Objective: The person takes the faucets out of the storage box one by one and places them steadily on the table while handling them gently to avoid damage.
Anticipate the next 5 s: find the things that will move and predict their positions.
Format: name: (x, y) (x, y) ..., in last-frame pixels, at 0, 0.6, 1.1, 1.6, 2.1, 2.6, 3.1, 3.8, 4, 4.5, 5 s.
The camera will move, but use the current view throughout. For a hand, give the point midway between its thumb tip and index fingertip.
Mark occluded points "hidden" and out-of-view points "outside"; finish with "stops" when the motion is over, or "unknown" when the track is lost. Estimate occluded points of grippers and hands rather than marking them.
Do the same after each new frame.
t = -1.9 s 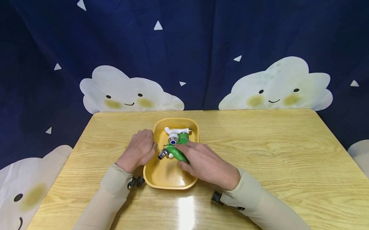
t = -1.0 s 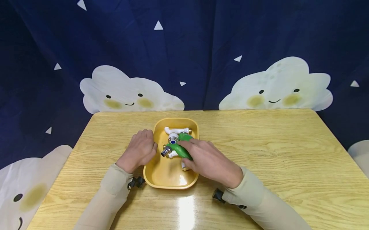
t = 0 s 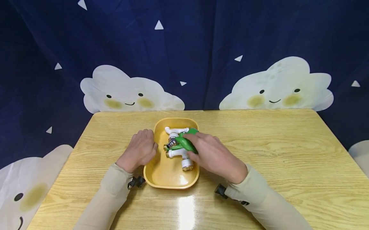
green faucet with chrome nozzle: (188, 144) (191, 141) (194, 138) (196, 136) (198, 135) (199, 134) (201, 133) (203, 131) (203, 131) (206, 129) (207, 128)
right hand: (186, 144) (189, 141) (192, 138) (194, 136) (196, 134) (198, 133) (199, 131) (202, 129) (202, 129) (204, 128) (206, 128)

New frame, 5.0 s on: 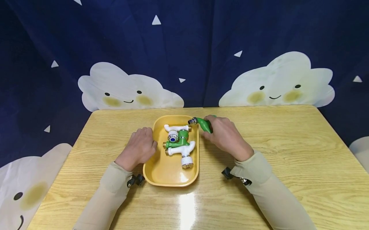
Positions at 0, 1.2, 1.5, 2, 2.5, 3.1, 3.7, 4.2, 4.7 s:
right hand: (206, 126) (209, 125) (210, 124) (212, 124) (214, 125) (214, 127) (211, 133) (208, 137) (208, 138)

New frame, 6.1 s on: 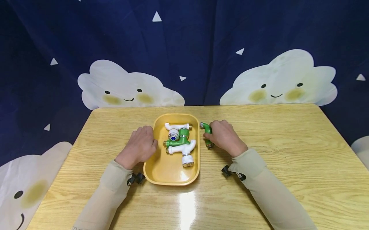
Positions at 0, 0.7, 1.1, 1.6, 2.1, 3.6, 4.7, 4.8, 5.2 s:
right hand: (209, 135) (209, 130) (208, 127) (208, 125) (208, 124) (199, 129) (190, 136) (189, 136) (187, 138)

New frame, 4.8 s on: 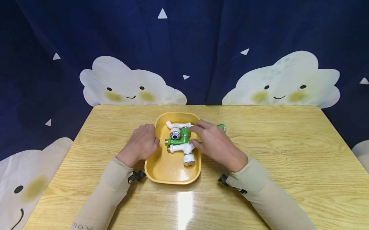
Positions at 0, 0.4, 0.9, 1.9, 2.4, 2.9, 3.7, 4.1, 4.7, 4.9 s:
right hand: (191, 135) (189, 137) (187, 141) (186, 144) (186, 145) (187, 146) (186, 150) (186, 151) stops

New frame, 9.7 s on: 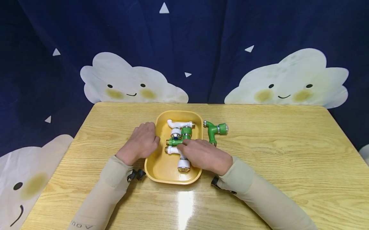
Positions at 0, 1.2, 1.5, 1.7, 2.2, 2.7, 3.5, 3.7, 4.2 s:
white faucet with ribbed knob: (182, 152) (182, 151) (182, 151) (183, 149) (183, 146) (184, 144) (183, 143) (185, 142) (188, 145)
right hand: (186, 152) (185, 150) (185, 149) (185, 147) (187, 143) (189, 143) (189, 141) (191, 140) (194, 143)

